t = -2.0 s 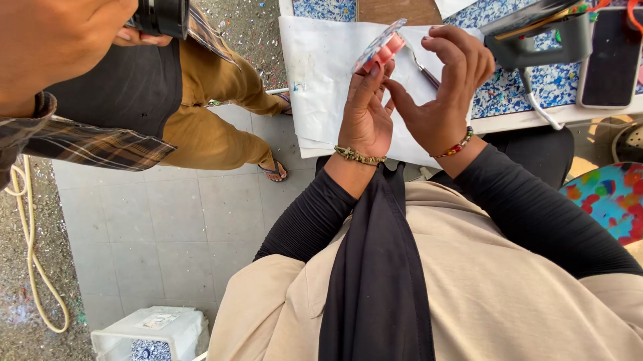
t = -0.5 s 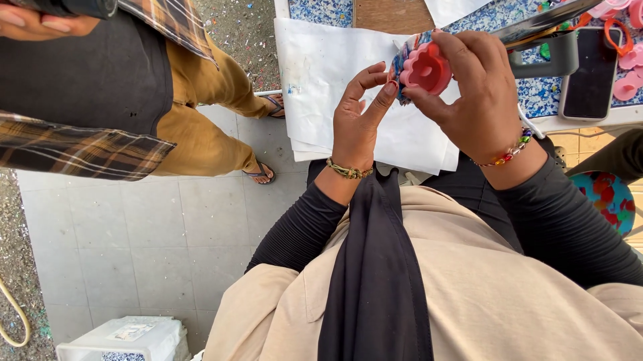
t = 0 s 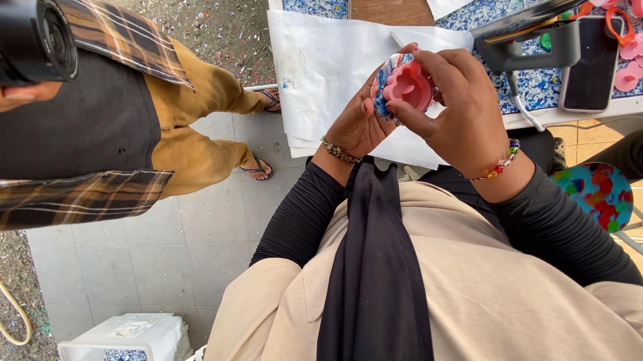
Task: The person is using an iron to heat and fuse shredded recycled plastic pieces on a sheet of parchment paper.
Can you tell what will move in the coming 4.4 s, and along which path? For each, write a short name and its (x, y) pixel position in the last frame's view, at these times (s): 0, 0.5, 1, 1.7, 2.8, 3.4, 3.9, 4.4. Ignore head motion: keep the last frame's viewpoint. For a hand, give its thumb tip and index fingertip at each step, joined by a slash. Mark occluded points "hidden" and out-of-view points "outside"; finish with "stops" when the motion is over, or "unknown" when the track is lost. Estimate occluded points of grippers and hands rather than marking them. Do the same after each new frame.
blue marbled plastic disc: (388, 82) (387, 85) (409, 72) (410, 79) (392, 97) (409, 80) (401, 71) (385, 91)
pink cookie cutter frame: (408, 87) (405, 91) (427, 72) (426, 80) (407, 100) (420, 80) (409, 81) (393, 100)
pink stamp insert: (406, 88) (404, 92) (425, 74) (425, 82) (405, 102) hidden hidden (391, 102)
left hand: (366, 97)/(398, 58) (364, 100)/(399, 64) (275, 92)/(327, 42) (299, 75)/(310, 72) (378, 104)/(408, 65) (345, 92)/(377, 72) (400, 127)/(382, 116) (380, 104)/(376, 105)
right hand: (390, 109)/(415, 54) (388, 110)/(408, 56) (412, 91)/(440, 47) (410, 97)/(437, 54) (394, 118)/(416, 71) (417, 102)/(434, 51) (420, 71)/(423, 67) (410, 91)/(409, 88)

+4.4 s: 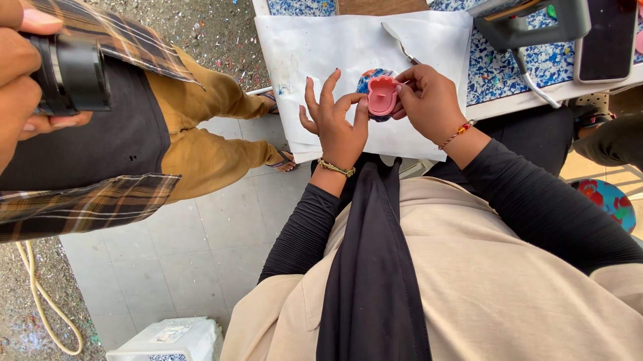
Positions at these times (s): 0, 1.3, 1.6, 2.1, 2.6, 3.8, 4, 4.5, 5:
blue marbled plastic disc: (374, 88) (392, 67) (393, 70) (387, 63) (392, 68) (390, 88) (381, 101) (366, 102) (365, 109)
pink cookie cutter frame: (382, 96) (393, 82) (394, 84) (377, 76) (388, 85) (397, 91) (387, 103) (373, 102) (372, 106)
pink stamp insert: (381, 98) (392, 85) (393, 86) (377, 77) (388, 85) (397, 94) (387, 105) (373, 105) (372, 108)
left hand: (369, 103)/(366, 103) (407, 91)/(381, 81) (409, 96)/(386, 82) (394, 98)/(362, 76) (406, 102)/(373, 82) (331, 105)/(330, 94) (359, 118)/(343, 98) (390, 124)/(361, 85) (387, 121)/(368, 92)
right hand: (398, 86)/(398, 82) (394, 84)/(406, 91) (395, 88)/(405, 89) (435, 87)/(410, 57) (403, 83)/(417, 76) (407, 75)/(413, 71) (389, 87)/(392, 82) (378, 104)/(379, 100) (378, 109)/(377, 108)

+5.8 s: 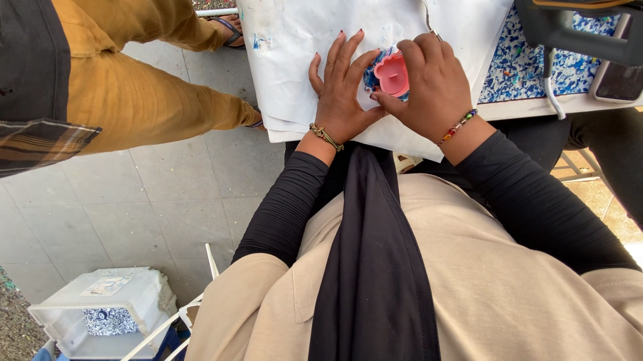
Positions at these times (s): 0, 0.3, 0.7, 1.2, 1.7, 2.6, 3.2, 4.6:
pink cookie cutter frame: (394, 75) (393, 77) (390, 78) (392, 78) (392, 76) (395, 75) (397, 75) (406, 24)
left hand: (392, 108)/(378, 50) (386, 102)/(380, 54) (387, 104)/(381, 58) (387, 107)/(380, 55) (391, 106)/(355, 42) (391, 103)/(364, 42) (396, 104)/(365, 40) (399, 104)/(381, 53)
right hand: (379, 96)/(402, 45) (382, 96)/(401, 51) (386, 90)/(403, 60) (386, 91)/(404, 61) (384, 97)/(402, 50) (390, 96)/(410, 53) (392, 102)/(410, 51) (435, 66)/(445, 38)

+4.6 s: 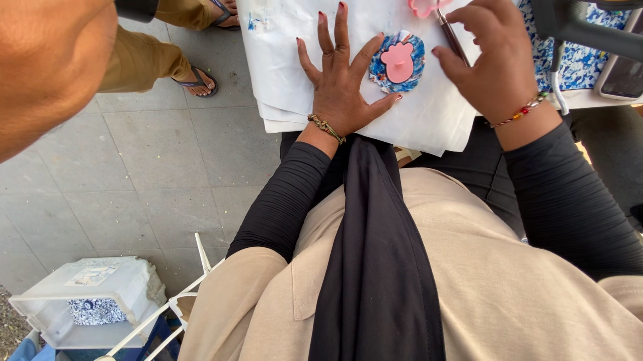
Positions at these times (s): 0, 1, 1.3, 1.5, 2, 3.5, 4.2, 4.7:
blue marbled plastic disc: (396, 62) (390, 64) (399, 63) (399, 63) (400, 63) (427, 19) (428, 20) (425, 15)
pink stamp insert: (398, 62) (397, 64) (424, 35) (476, 18) (470, 9) (480, 8) stops
left hand: (400, 94)/(384, 38) (401, 93)/(386, 43) (400, 93)/(386, 41) (402, 96)/(378, 32) (400, 95)/(383, 41) (375, 29)/(386, 17) (374, 38)/outside (370, 35)/outside
right hand: (441, 53)/(454, 24) (404, 66)/(404, 62) (439, 33)/(440, 32) (493, 22)/(496, 14) (484, 16)/outside (449, 63)/(478, 9) (454, 73)/outside (454, 66)/outside

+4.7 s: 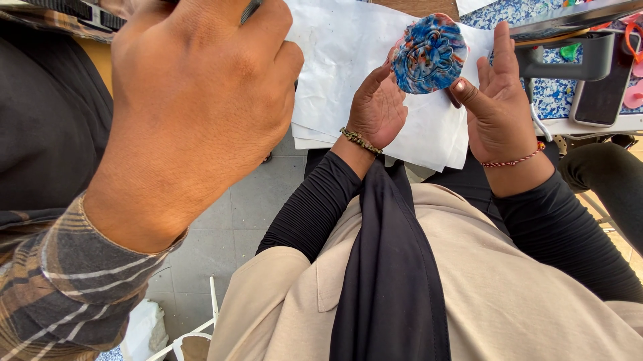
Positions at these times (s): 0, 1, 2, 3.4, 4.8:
blue marbled plastic disc: (428, 54) (426, 47) (422, 49) (487, 58) (461, 108)
left hand: (384, 67)/(408, 46) (383, 63)/(404, 41) (379, 65)/(400, 43) (436, 89)/(433, 29) (450, 134)/(436, 88)
right hand: (453, 90)/(502, 33) (454, 80)/(500, 14) (452, 80)/(487, 18) (537, 69)/(531, 20) (484, 119)/(485, 75)

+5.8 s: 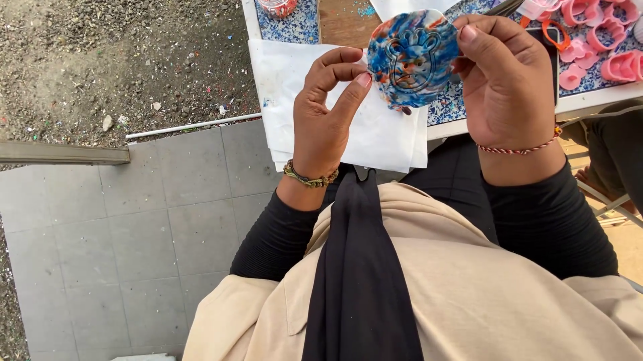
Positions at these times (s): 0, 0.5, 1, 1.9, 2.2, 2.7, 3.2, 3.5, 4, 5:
blue marbled plastic disc: (414, 58) (396, 51) (396, 35) (376, 27) outside outside outside outside outside (323, 74)
left hand: (365, 83)/(367, 76) (354, 74)/(353, 80) (353, 62)/(357, 73) (342, 49)/(342, 48) (322, 6)/(321, 11) outside outside outside outside (307, 92)/(305, 93)
right hand: (475, 33)/(465, 29) (459, 51)/(452, 48) (424, 83)/(421, 79) (422, 104)/(418, 100) (462, 170)/(461, 167) (471, 192)/(495, 165) (469, 192)/(489, 165) (467, 191)/(488, 165) (464, 196)/(485, 169) (460, 206)/(475, 178)

